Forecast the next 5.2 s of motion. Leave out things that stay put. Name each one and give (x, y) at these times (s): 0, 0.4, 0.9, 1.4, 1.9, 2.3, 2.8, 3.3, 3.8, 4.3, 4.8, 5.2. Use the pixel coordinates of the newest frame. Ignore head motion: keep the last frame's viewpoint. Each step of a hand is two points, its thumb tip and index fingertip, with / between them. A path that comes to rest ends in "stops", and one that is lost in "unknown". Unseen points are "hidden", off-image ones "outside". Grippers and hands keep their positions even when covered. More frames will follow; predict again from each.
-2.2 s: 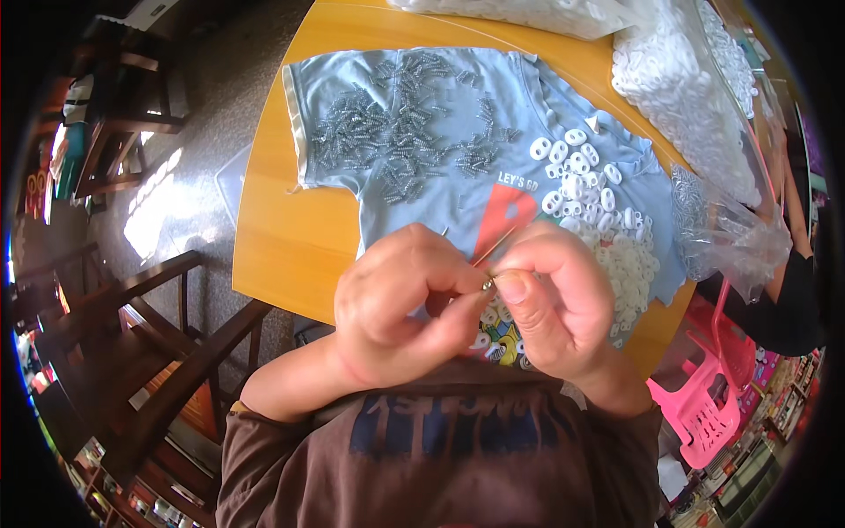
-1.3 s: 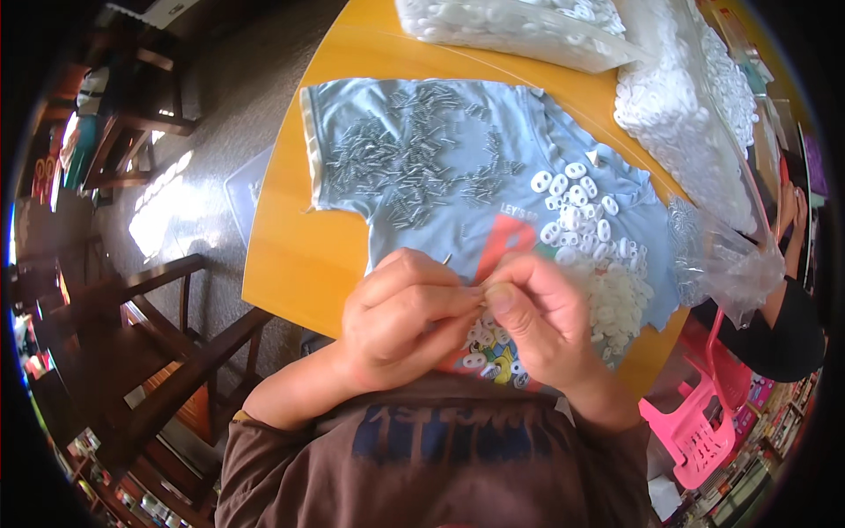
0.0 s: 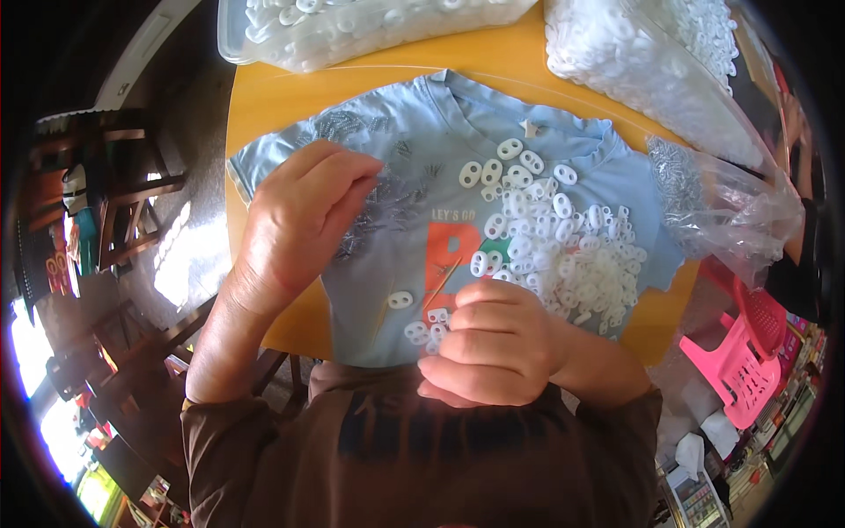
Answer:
small metal spring: hidden hidden hidden hidden (564, 388) (603, 407) (604, 378) (605, 338) (564, 335) (564, 334) (552, 366) (548, 354)
small white plastic two-hole insert: hidden hidden hidden (611, 341) (611, 341) (611, 341) (598, 338) (580, 334) (549, 327) (547, 333) (526, 356) (531, 359)
left hand: (360, 189)/(373, 170) (334, 191)/(351, 167) (355, 305)/(370, 265) (376, 400)/(379, 380) (550, 336)/(601, 309) (554, 338)/(584, 318) (595, 360)/(599, 352) (565, 336)/(588, 319) (528, 345)/(544, 322) (516, 347)/(539, 345) (499, 379)/(523, 387) (513, 369)/(526, 362)
right hand: (429, 374)/(437, 365) (443, 338)/(445, 333) (448, 346)/(444, 333) (422, 422)/(390, 397) (560, 388)/(576, 391) (592, 407)/(615, 402) (615, 406)/(634, 399) (608, 350)/(612, 339) (572, 349)/(565, 335) (572, 347)/(565, 330) (557, 378)/(553, 360) (550, 365)/(556, 351)

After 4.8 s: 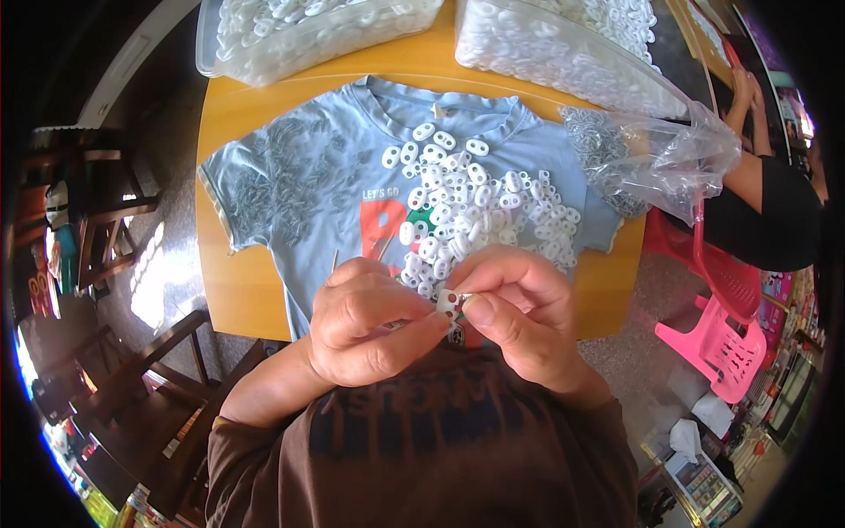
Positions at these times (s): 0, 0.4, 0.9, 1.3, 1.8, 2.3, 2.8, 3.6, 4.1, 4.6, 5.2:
small metal spring: (465, 297) (464, 292) (475, 285) hidden hidden hidden hidden (610, 271) (603, 263) (557, 272) (474, 286)
left hand: (430, 330)/(443, 324) (439, 317)/(443, 301) (438, 311)/(441, 293) (312, 331)/(299, 323) (254, 369)/(251, 366) (231, 431)/(230, 431) (261, 409)/(259, 406) (490, 321)/(521, 302) (524, 309)/(537, 296) (504, 286)/(506, 281) (447, 284)/(457, 276)
right hand: (473, 310)/(464, 291) (470, 304)/(470, 287) (481, 293)/(481, 278) (490, 271)/(483, 256) (480, 258)/(473, 255) (477, 266)/(469, 262) (483, 286)/(481, 274) (612, 278)/(610, 271) (605, 271)/(604, 264) (562, 275)/(564, 264) (482, 292)/(480, 285)

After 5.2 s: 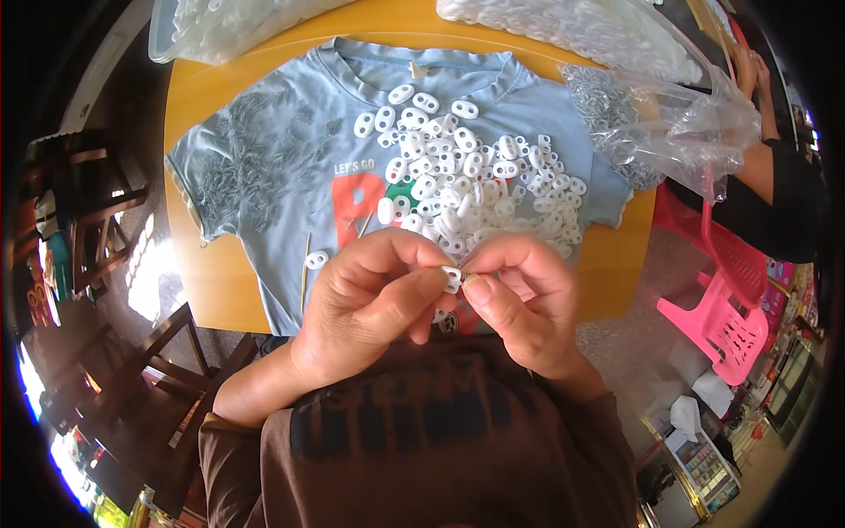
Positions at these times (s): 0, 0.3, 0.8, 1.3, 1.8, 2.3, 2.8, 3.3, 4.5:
small metal spring: (463, 276) (458, 278) (460, 275) (456, 277) (452, 280) (455, 277) (451, 277) (340, 268) (333, 274)
small white plastic two-hole insert: (452, 279) (444, 271) (446, 270) (445, 272) (446, 274) (441, 269) (439, 273) (325, 267) (320, 272)
left hand: (432, 275)/(443, 264) (425, 267)/(436, 257) (424, 269)/(438, 258) (428, 276)/(437, 264) (424, 282)/(438, 269) (425, 284)/(432, 245) (422, 288)/(422, 268) (322, 283)/(316, 270) (311, 279)/(305, 267)
right hand: (473, 284)/(471, 275) (464, 286)/(466, 277) (463, 283)/(470, 272) (464, 280)/(469, 269) (461, 285)/(464, 270) (461, 282)/(463, 264) (456, 281)/(454, 265) (363, 146)/(354, 131) (416, 171)/(401, 158)

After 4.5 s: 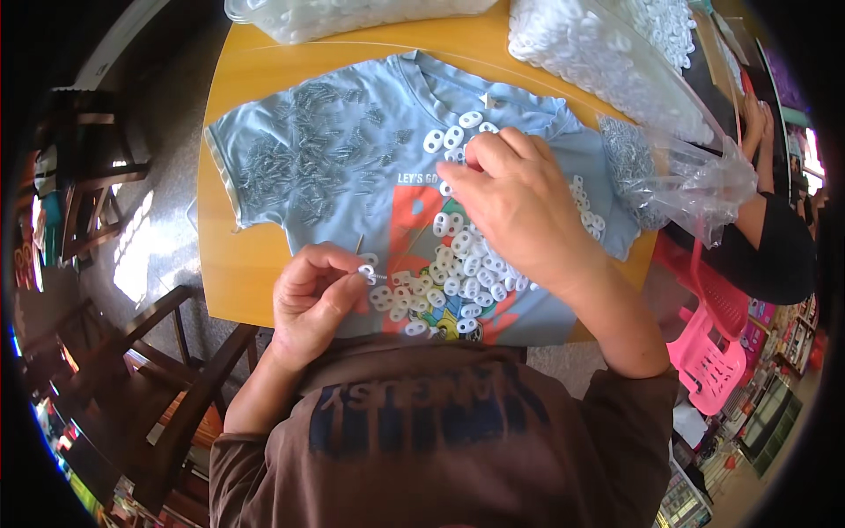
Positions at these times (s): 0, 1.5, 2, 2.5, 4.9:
small white plastic two-hole insert: (367, 275) (415, 250) (424, 280) (444, 293) hidden
white oval cord-lock shell: hidden (426, 247) (432, 268) (446, 280) hidden
left hand: (356, 281)/(353, 267) (406, 275)/(410, 241) (404, 300)/(403, 228) (423, 316)/(424, 271) (217, 274)/(216, 256)
right hand: (470, 191)/(460, 177) (436, 255)/(423, 222) (426, 298)/(412, 225) (446, 311)/(423, 241) (581, 302)/(591, 275)

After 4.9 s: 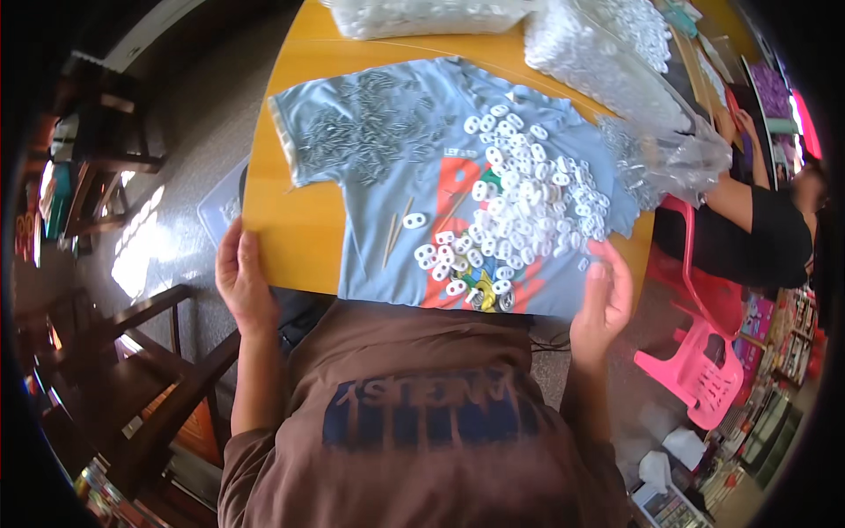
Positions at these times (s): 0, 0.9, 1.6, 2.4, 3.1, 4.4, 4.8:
small white plastic two-hole insert: (584, 264) (584, 264) (504, 292) (420, 284) (384, 267) (447, 193) (446, 202)
left hand: (244, 234)/(244, 219) (214, 209)/(202, 194) (440, 290)/(445, 267) (409, 290)/(418, 278) (375, 275)/(380, 263) (442, 203)/(439, 189) (439, 211)/(433, 208)
right hand: (595, 267)/(601, 243) (581, 272)/(592, 261) (512, 295)/(522, 277) (449, 180)/(461, 176) (460, 179)/(468, 181) (467, 178)/(479, 160) (465, 194)/(484, 175)

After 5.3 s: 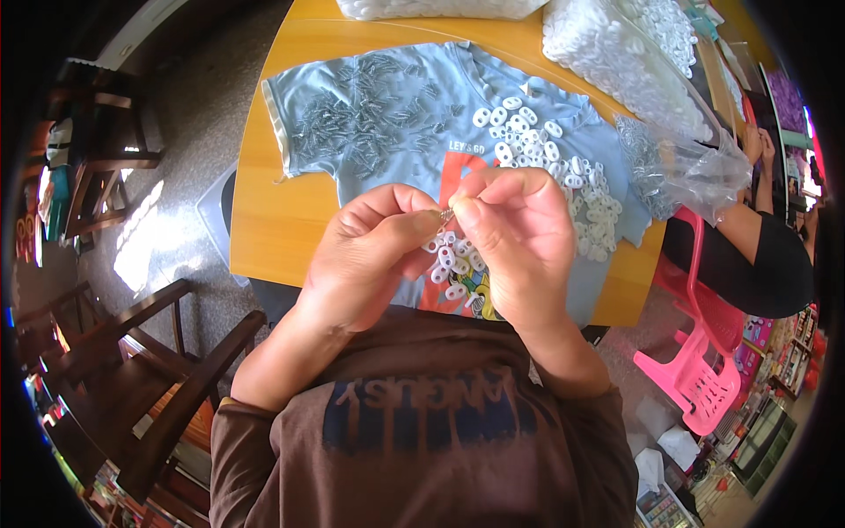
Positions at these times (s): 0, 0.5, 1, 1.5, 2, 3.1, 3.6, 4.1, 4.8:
small white plastic two-hole insert: (442, 222) (430, 217) (394, 246) (385, 253) (385, 250) (368, 246) (406, 235) (380, 233) (399, 240)
small metal spring: hidden hidden hidden hidden hidden (415, 180) (411, 224) (385, 223) (403, 234)
left hand: (429, 215)/(437, 221) (422, 204)/(428, 204) (383, 244)/(388, 231) (373, 254)/(379, 240) (374, 247)/(379, 239) (358, 240)/(362, 223) (388, 243)/(388, 224) (368, 232)/(366, 223) (385, 244)/(382, 237)
right hand: (468, 213)/(491, 195) (457, 194)/(461, 186) (472, 111)/(467, 103) (442, 105)/(450, 96) (443, 100)/(454, 89) (439, 166)/(415, 172) (420, 228)/(413, 232) (418, 204)/(431, 197) (407, 253)/(407, 246)

